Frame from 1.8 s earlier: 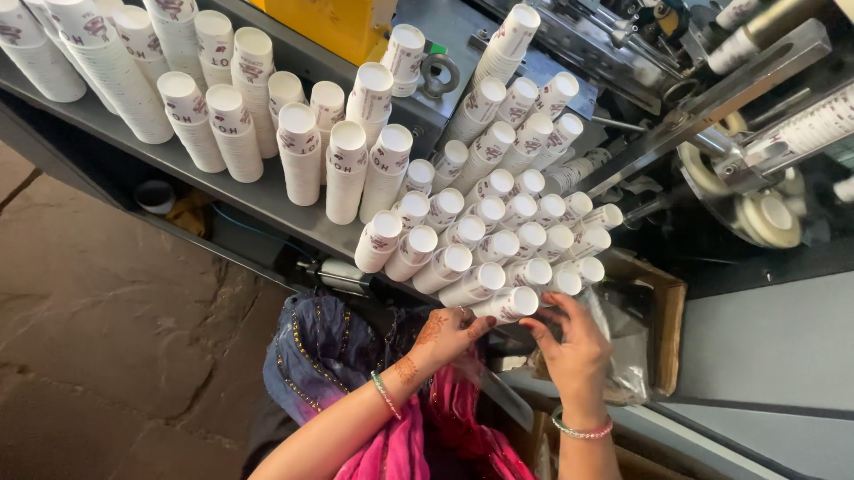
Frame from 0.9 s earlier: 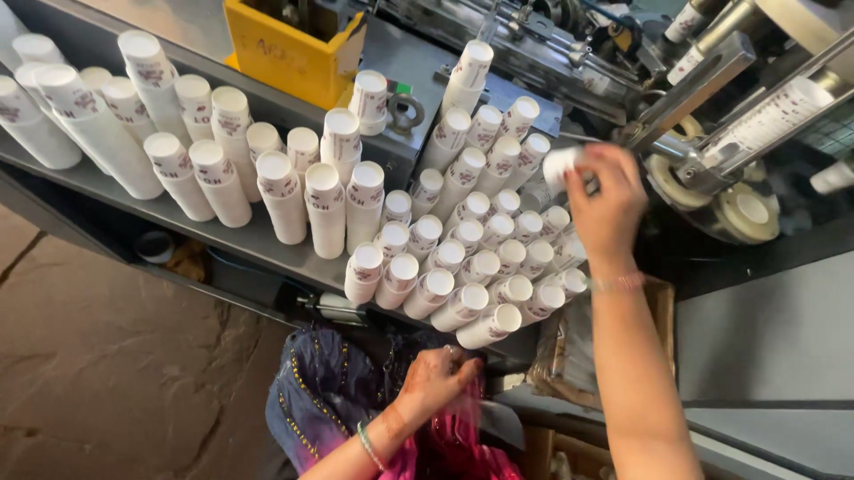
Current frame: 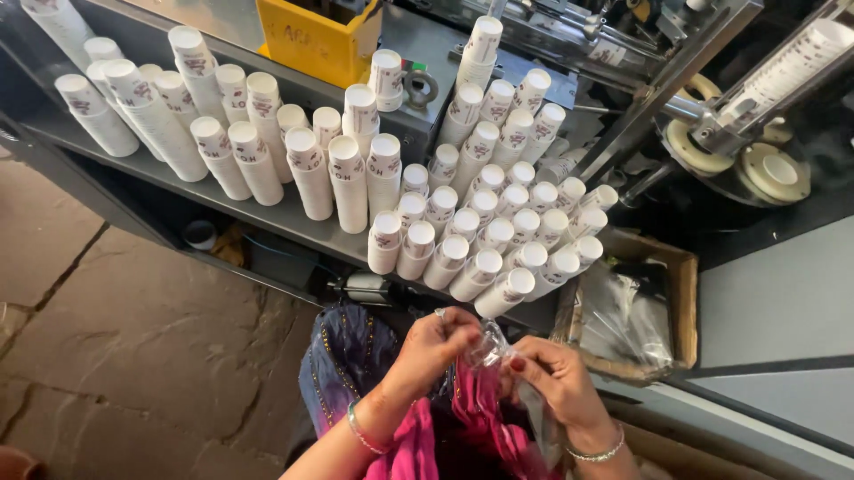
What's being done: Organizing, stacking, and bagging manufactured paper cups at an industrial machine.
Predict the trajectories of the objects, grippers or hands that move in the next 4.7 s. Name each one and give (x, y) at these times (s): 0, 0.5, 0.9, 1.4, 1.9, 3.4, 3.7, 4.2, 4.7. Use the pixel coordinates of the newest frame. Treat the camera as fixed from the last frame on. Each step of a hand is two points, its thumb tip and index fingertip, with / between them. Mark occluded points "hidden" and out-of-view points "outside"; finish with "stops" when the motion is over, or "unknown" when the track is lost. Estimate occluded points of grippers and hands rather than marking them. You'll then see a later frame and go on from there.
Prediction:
stack of white paper cups: (504, 293) (504, 293) (504, 293) (513, 298) (500, 415) hidden hidden hidden hidden
stack of white paper cups: (523, 263) (523, 263) (523, 263) (523, 263) (523, 263) (523, 263) (523, 263) (523, 263) (511, 283)
clear plastic bag: (514, 380) (515, 408) (525, 416) (531, 297) (498, 406) hidden hidden hidden hidden
clear plastic bag: hidden hidden hidden hidden hidden (628, 304) (549, 383) (514, 362) (483, 376)
left hand: (466, 323)/(474, 328) (478, 351)/(483, 340) (513, 385)/(499, 384) (479, 298)/(481, 298) (482, 316)/(482, 307) (543, 361)/(543, 355) (542, 345)/(543, 362) (500, 331)/(497, 334) (470, 340)/(473, 336)
right hand: (519, 361)/(512, 374) (528, 363)/(520, 365) (508, 354)/(508, 357) (539, 300)/(534, 282) (504, 335)/(502, 332) (622, 345)/(620, 333) (566, 391)/(565, 384) (543, 401)/(552, 394) (519, 286)/(534, 273)

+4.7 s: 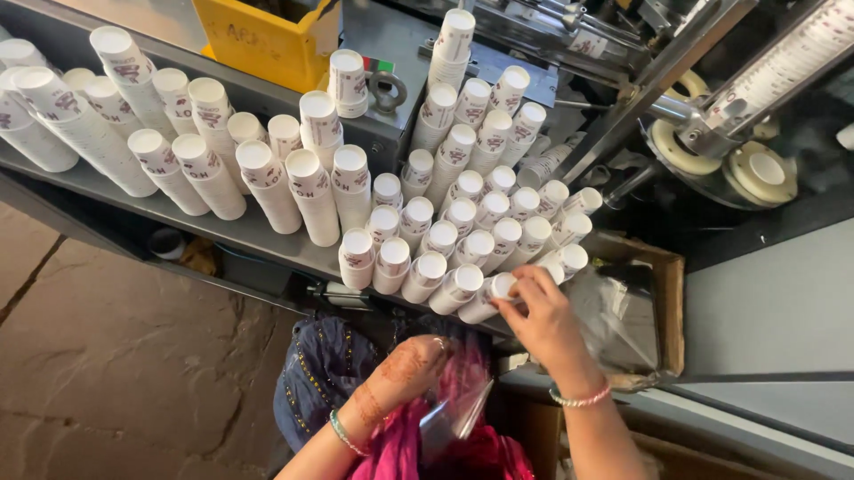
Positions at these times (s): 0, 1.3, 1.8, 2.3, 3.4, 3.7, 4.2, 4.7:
stack of white paper cups: (488, 299) (494, 306) (487, 319) (470, 410) hidden hidden hidden hidden
stack of white paper cups: (547, 273) (547, 273) (547, 273) (547, 273) (547, 273) (547, 273) (547, 273) (482, 314)
clear plastic bag: (462, 393) (509, 350) (500, 343) (469, 401) hidden hidden hidden hidden
clear plastic bag: hidden hidden hidden hidden (602, 309) (601, 325) (515, 387) (484, 411)
left hand: (448, 356)/(451, 351) (470, 329)/(475, 328) (458, 311)/(459, 311) (468, 331)/(470, 323) (495, 386)/(498, 387) (501, 361)/(501, 370) (490, 363)/(484, 366) (480, 400)/(486, 392)
right hand: (497, 301)/(512, 288) (524, 313)/(521, 310) (505, 292)/(502, 295) (493, 338)/(494, 335) (598, 333)/(609, 343) (610, 363)/(608, 358) (536, 365)/(533, 348) (496, 319)/(514, 308)

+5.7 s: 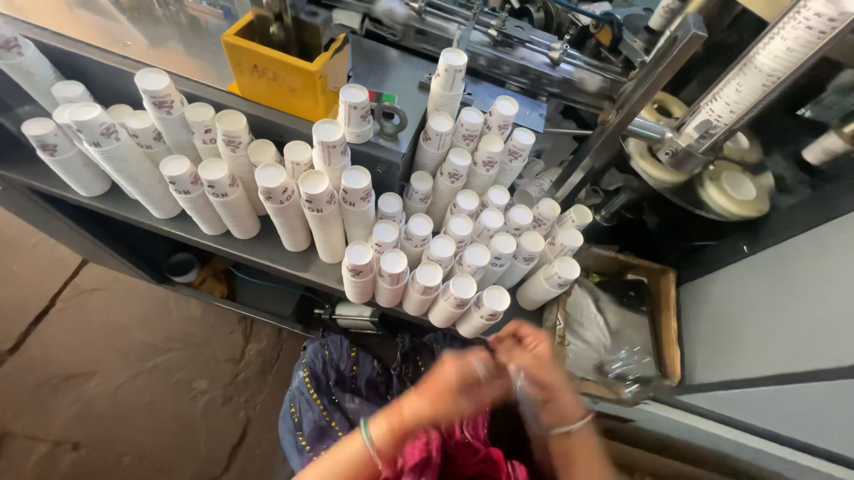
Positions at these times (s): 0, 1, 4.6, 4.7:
stack of white paper cups: (483, 311) (503, 419) hidden hidden
left hand: (492, 382)/(496, 378) (506, 394)/(508, 366) (523, 479)/outside (510, 463)/(513, 474)
right hand: (502, 337)/(503, 340) (533, 343)/(533, 339) unknown

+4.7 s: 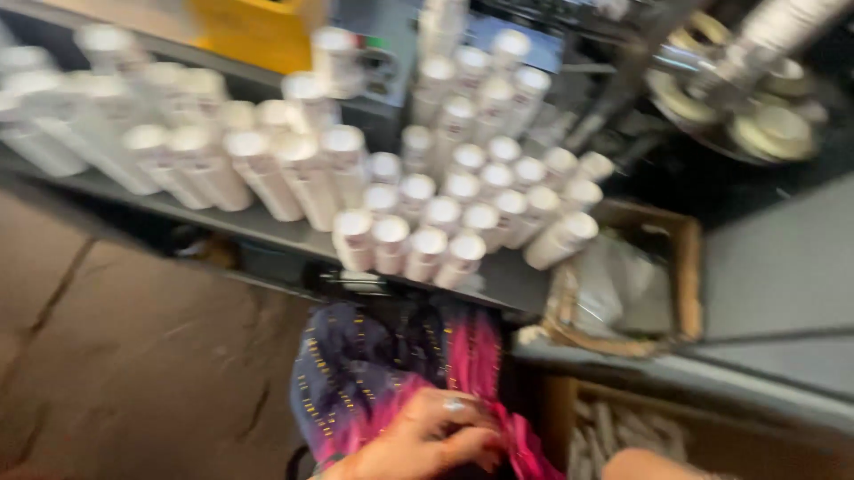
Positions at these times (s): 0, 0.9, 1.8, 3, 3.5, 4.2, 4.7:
stack of white paper cups: (562, 240) (562, 240) (461, 275) (470, 270) (484, 346) (482, 414) hidden
clear plastic bag: hidden (589, 284) (474, 405) (500, 303) (494, 373) (482, 409) hidden
left hand: (490, 435)/(494, 444) (525, 315)/(521, 306) (468, 382)/(468, 374) (446, 294)/(453, 290) (447, 312)/(448, 305) (499, 387)/(498, 370) (495, 364)/(497, 362)
right hand: (725, 392)/(721, 365) (605, 317)/(593, 312) (481, 277)/(496, 262) (506, 270)/(506, 268) (475, 294)/(475, 289) (510, 418)/(526, 400) (566, 295)/(578, 289)

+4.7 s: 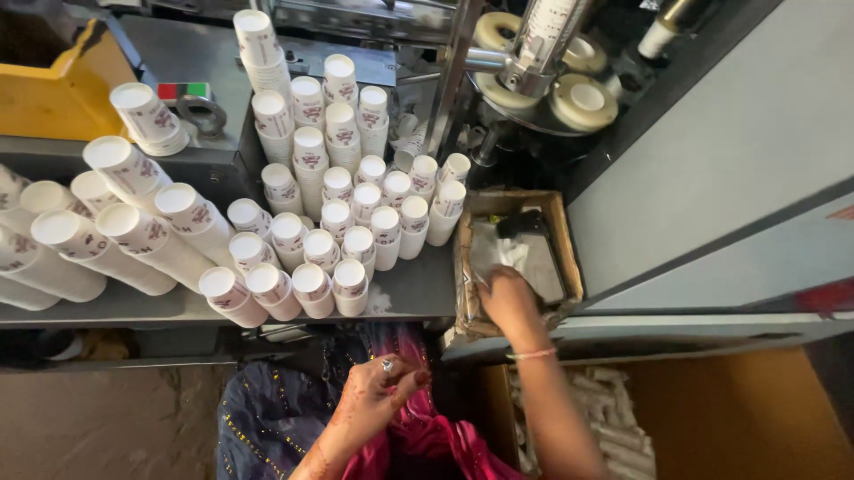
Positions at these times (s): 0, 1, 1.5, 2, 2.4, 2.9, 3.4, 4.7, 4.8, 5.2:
stack of white paper cups: (412, 225) (412, 225) (402, 272) (362, 291) (362, 291) (362, 291) (395, 341) hidden hidden hidden
clear plastic bag: (486, 256) (416, 367) (411, 384) (415, 370) (414, 394) (404, 322) (412, 340) hidden hidden hidden
clear plastic bag: hidden hidden hidden hidden hidden hidden hidden (487, 257) (486, 247) (486, 285)
left hand: (418, 375)/(422, 372) (390, 325)/(395, 336) (405, 367)/(394, 377) (392, 369)/(400, 343) (383, 380)/(385, 382) (381, 338)/(385, 333) (369, 327)/(370, 322) (414, 374)/(418, 368) (406, 375)/(410, 368) (411, 347)/(413, 340)
right hand: (481, 286)/(490, 277) (431, 286)/(431, 283) (417, 265)/(427, 254) (411, 344)/(393, 341) (412, 370)/(410, 373) (411, 300)/(411, 303) (402, 299)/(399, 298) (487, 285)/(496, 278) (481, 279)/(484, 271) (510, 283)/(497, 275)

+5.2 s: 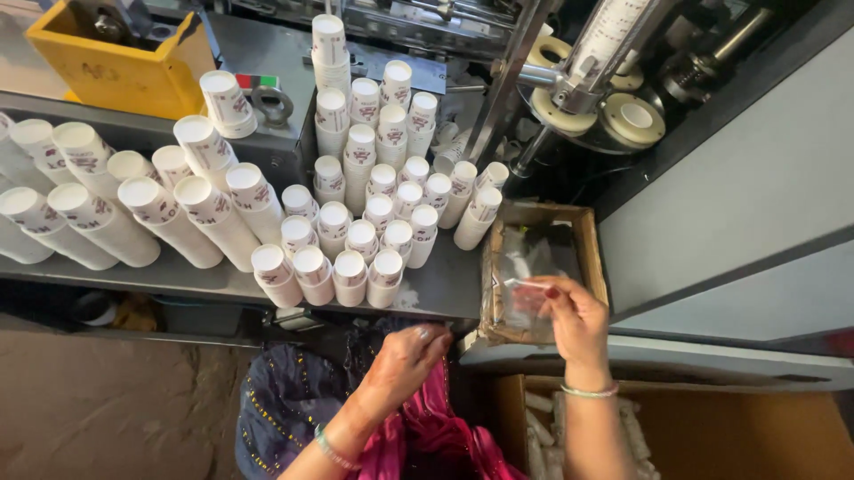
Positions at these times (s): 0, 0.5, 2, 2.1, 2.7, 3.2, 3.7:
stack of white paper cups: (476, 217) (476, 217) (476, 217) (476, 217) (427, 302) (435, 420) (509, 395)
clear plastic bag: (523, 291) (448, 364) (451, 386) (446, 389) (433, 303) (432, 410) (509, 391)
left hand: (445, 340)/(446, 334) (436, 318)/(428, 327) (429, 364)/(424, 370) (431, 386)/(425, 377) (392, 317)/(392, 314) (414, 317)/(416, 312) (460, 378)/(460, 364)
right hand: (548, 292)/(535, 282) (473, 336)/(473, 336) (426, 361)/(433, 358) (416, 354)/(425, 351) (438, 295)/(434, 283) (422, 351)/(420, 346) (516, 400)/(524, 386)

